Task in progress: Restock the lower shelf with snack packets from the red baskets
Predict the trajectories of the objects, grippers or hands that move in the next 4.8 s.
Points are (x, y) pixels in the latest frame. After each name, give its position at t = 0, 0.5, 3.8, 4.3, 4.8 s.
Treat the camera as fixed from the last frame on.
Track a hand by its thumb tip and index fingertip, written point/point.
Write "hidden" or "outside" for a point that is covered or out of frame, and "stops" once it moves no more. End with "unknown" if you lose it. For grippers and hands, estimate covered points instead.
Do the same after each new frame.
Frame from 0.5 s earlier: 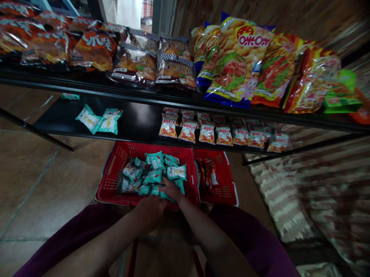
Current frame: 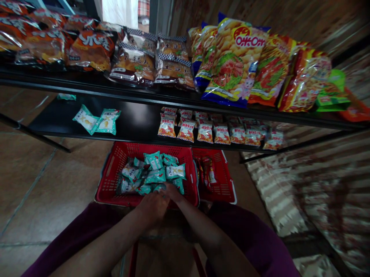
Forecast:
right hand: (160, 190)/(160, 183) (158, 185)/(156, 177) (178, 180)/(173, 175) unknown

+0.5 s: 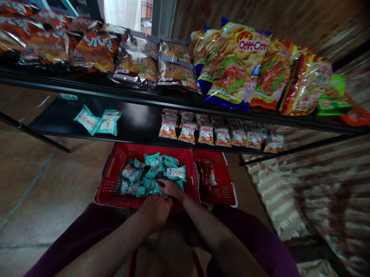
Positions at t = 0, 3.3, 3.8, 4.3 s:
right hand: (159, 187)/(156, 179) (179, 181)/(173, 177) unknown

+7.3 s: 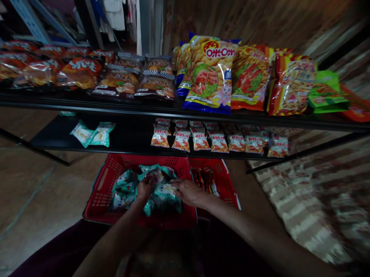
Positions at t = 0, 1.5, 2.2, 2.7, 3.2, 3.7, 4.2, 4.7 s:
teal and white snack packet: (166, 189) (142, 187) (147, 192) (130, 169) (131, 172) (142, 166) (132, 168) (128, 170)
left hand: (151, 179)/(153, 178) (134, 172)/(133, 175) (140, 185)/(136, 191) (127, 170)/(125, 175) (127, 171)/(124, 176) (137, 169)/(137, 167) (125, 162)/(132, 160) (120, 162)/(129, 162)
right hand: (175, 192)/(170, 190) (151, 171)/(152, 172) (157, 167)/(159, 172) (148, 168)/(148, 172) (144, 183)/(149, 180) (157, 177)/(156, 169) (152, 191)/(140, 179) (150, 172)/(152, 168)

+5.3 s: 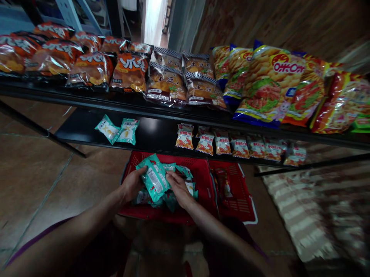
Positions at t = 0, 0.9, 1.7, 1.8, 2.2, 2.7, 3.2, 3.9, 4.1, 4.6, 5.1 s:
teal and white snack packet: (154, 177) (165, 182) (181, 181) (181, 182) (180, 187) (177, 183) (180, 183) (169, 184) (170, 185) (174, 177) (168, 176)
left hand: (148, 167)/(154, 168) (154, 165)/(159, 164) (166, 167)/(169, 167) (164, 166)/(168, 166) (170, 169)/(171, 172) (170, 175)/(170, 175) (164, 165)/(173, 177) (164, 196)/(162, 194) (164, 199)/(165, 199) (172, 193)/(170, 187) (168, 198)/(165, 187)
right hand: (166, 175)/(164, 173) (179, 199)/(182, 198) (199, 198)/(202, 198) (202, 196)/(202, 195) (201, 192)/(196, 193) (183, 220)/(183, 190) (189, 197)/(183, 182) (182, 193)/(181, 188) (181, 193)/(181, 186) (179, 192)/(181, 185) (174, 193)/(176, 190)

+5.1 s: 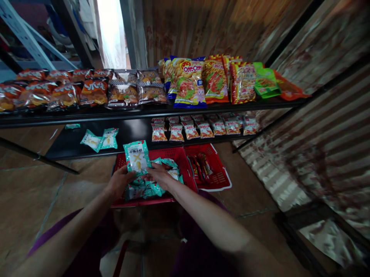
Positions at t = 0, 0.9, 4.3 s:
teal and white snack packet: (138, 158) (140, 141) hidden
left hand: (139, 173)/(137, 167) (136, 152)/(136, 147) unknown
right hand: (144, 169)/(145, 167) (143, 152)/(144, 149) (139, 128)/(141, 126)

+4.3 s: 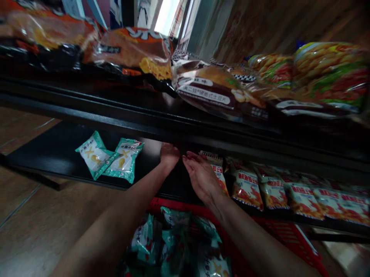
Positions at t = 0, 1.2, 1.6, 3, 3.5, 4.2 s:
teal and white snack packet: (124, 159) (148, 172) (169, 192) outside outside outside
right hand: (185, 158)/(189, 155) (152, 175)/(158, 168) (175, 206)/(176, 196) unknown

